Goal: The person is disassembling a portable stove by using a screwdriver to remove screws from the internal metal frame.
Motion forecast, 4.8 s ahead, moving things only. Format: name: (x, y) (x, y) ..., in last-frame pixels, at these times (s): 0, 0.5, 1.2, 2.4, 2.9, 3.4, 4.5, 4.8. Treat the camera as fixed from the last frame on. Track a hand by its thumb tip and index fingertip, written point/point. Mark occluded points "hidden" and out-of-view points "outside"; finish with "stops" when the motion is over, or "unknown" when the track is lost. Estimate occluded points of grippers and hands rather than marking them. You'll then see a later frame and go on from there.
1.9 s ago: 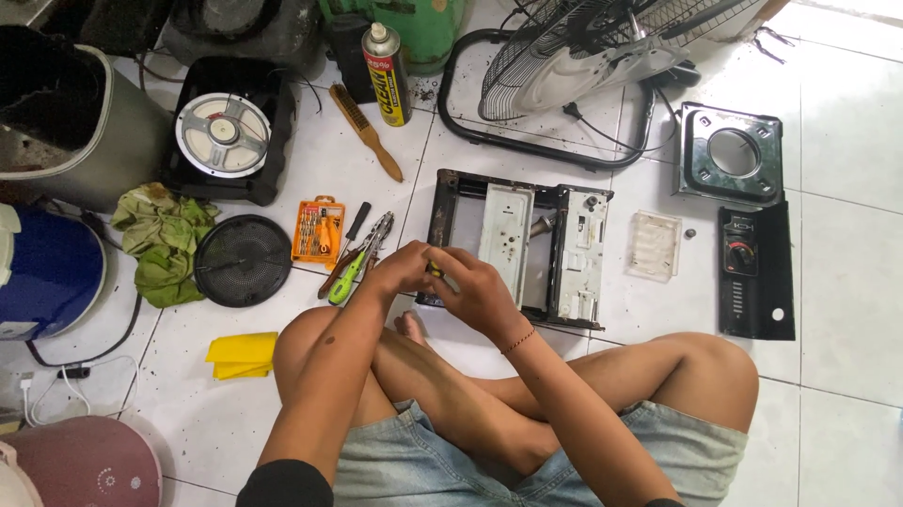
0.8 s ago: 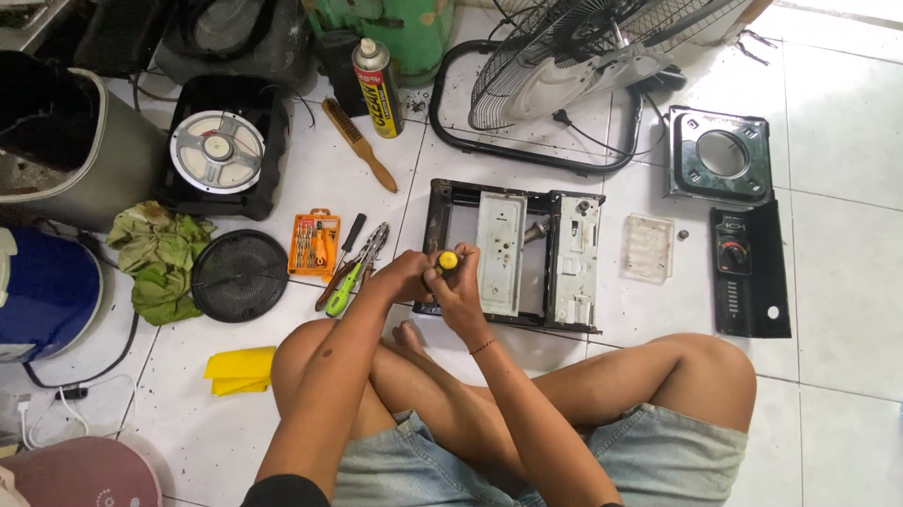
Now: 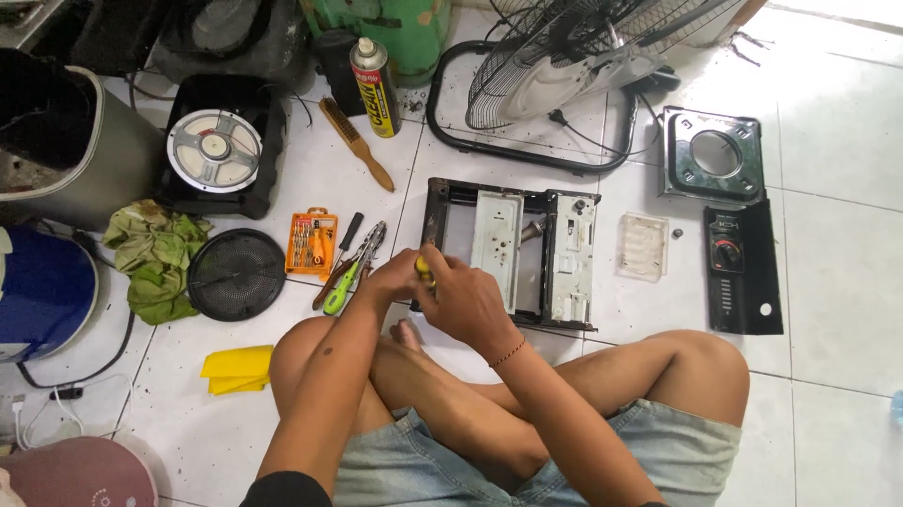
yellow and black screwdriver: (425, 272) hidden hidden (491, 360) (497, 368) stops
small black rubber foot: hidden hidden hidden (465, 299) (486, 307) (700, 254) (689, 228) (687, 223)
left hand: (432, 293)/(433, 282) (430, 294)/(434, 281) (428, 298)/(428, 285) (454, 305)/(465, 294) (476, 317)/(483, 301) (453, 285)/(447, 278) (451, 284)/(448, 271) (452, 281)/(451, 269)
right hand: (420, 285)/(426, 252) (419, 267)/(422, 267) (420, 264)/(429, 260) (507, 364)/(509, 352) (484, 318)/(483, 298) (700, 260)/(703, 251) (673, 237)/(686, 231) (671, 233)/(686, 228)

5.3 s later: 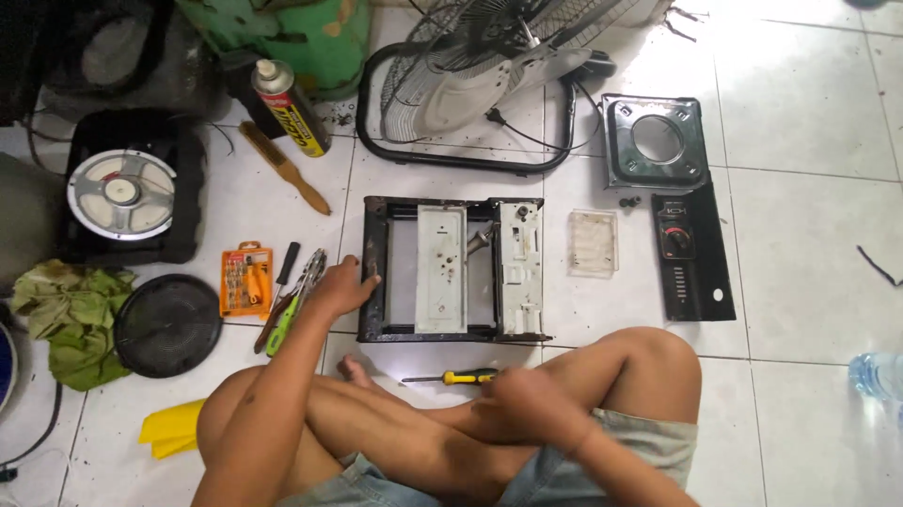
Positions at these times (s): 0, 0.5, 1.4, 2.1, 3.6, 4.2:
yellow and black screwdriver: (454, 377) (449, 382) (557, 224) (539, 222) (535, 212) (541, 221)
black and white metal stove frame: (453, 270) (445, 274) (450, 294) stops
right hand: (491, 407)/(501, 406) (476, 392)/(476, 371) (563, 223)/(588, 194) (534, 186)/(569, 214) (536, 226)/(533, 203) (546, 205)/(569, 205)

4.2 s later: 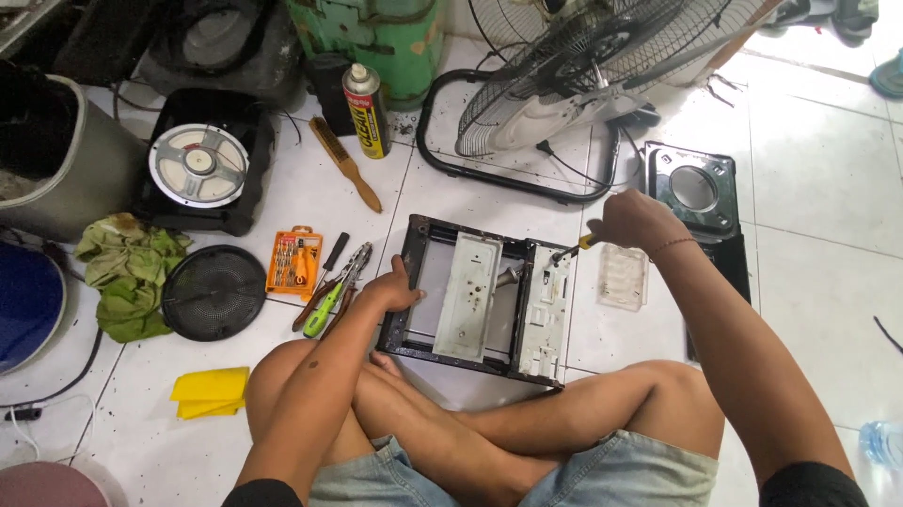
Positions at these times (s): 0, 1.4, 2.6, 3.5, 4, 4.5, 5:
yellow and black screwdriver: (586, 242) (588, 245) (585, 242) (604, 239) (509, 329) stops
small black rubber foot: (556, 259) (556, 259) (556, 259) (556, 259) (556, 259) (558, 259) (630, 243)
right hand: (594, 228)/(612, 231) (591, 236)/(630, 249) (588, 227)/(612, 241) (629, 256)/(630, 240) (524, 351)/(527, 325) (553, 264)/(562, 256) (624, 249)/(623, 242)

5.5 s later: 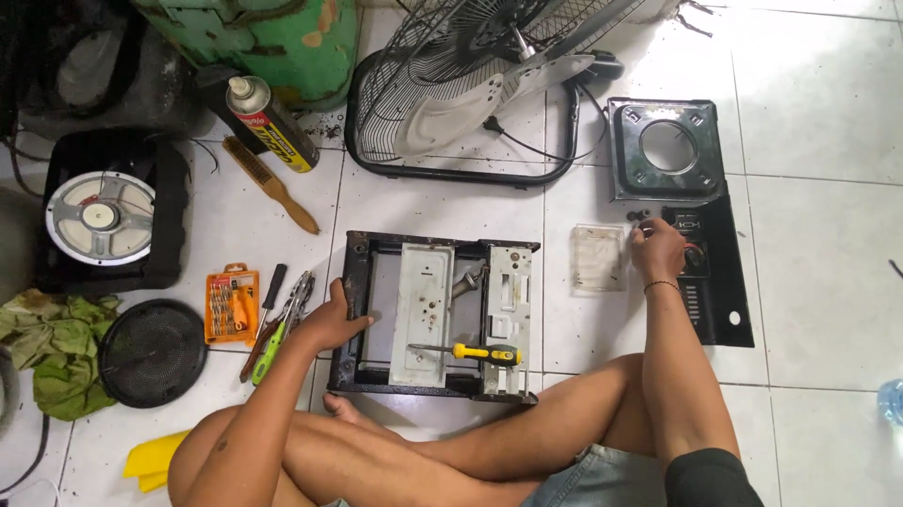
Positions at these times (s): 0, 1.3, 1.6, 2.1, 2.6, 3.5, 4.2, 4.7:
yellow and black screwdriver: (464, 351) (464, 351) (464, 351) (464, 351) (461, 353) (366, 253) (351, 251) (348, 247)
left hand: (368, 313)/(336, 281) (367, 315)/(336, 282) (372, 318)/(340, 283) (374, 326)/(341, 278) (364, 300)/(342, 283) (364, 305)/(349, 260) stops
right hand: (637, 234)/(643, 227) (652, 298)/(641, 268) (694, 404)/(691, 410) (708, 403)/(718, 429) (503, 376)/(503, 344) (373, 259)/(387, 237) (352, 257)/(369, 233) (333, 231)/(353, 226)

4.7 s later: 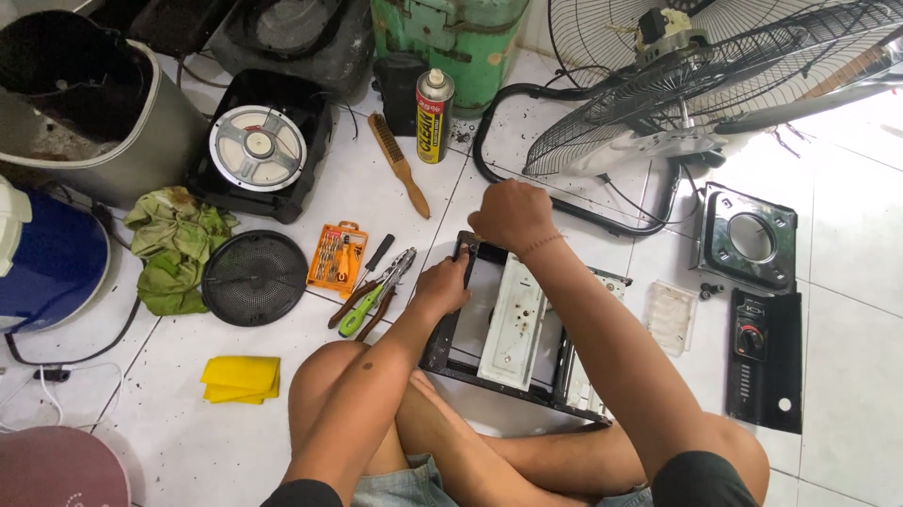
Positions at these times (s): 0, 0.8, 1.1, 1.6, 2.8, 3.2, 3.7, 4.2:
right hand: (486, 217)/(503, 218) (488, 222)/(474, 201) (483, 213)/(500, 213) (478, 214)/(491, 211) (478, 202)/(510, 212) (470, 207)/(505, 212) (476, 226)/(483, 202) (491, 219)/(508, 210)

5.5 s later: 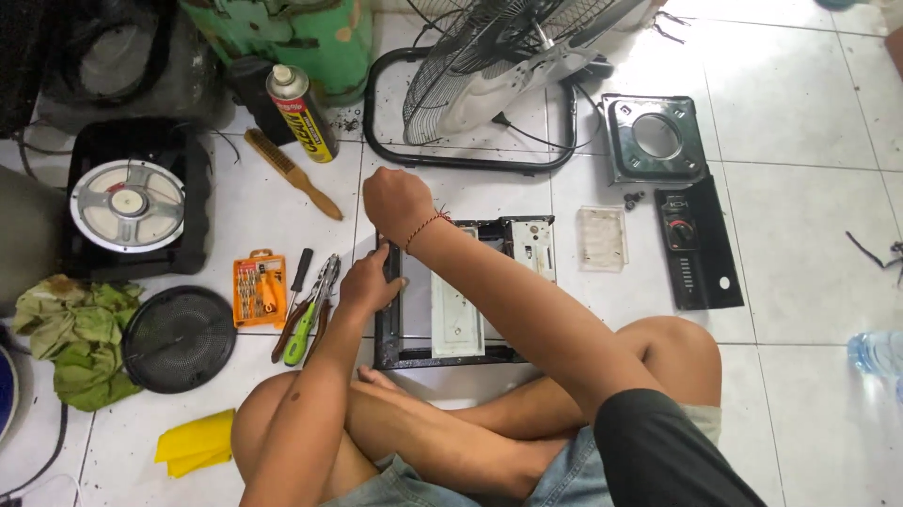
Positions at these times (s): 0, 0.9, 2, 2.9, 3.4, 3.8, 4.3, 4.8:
yellow and black screwdriver: hidden (461, 314) (470, 336) stops
small black rubber foot: hidden hidden (404, 221) (645, 213) (643, 208) (643, 207) (650, 202) (642, 199)
right hand: (381, 201)/(388, 201) (478, 322)/(483, 311) (405, 231)/(403, 219) (629, 222)/(638, 213) (632, 218)/(639, 208) (625, 217)/(640, 208) (638, 208)/(647, 199) (500, 353)/(497, 328)

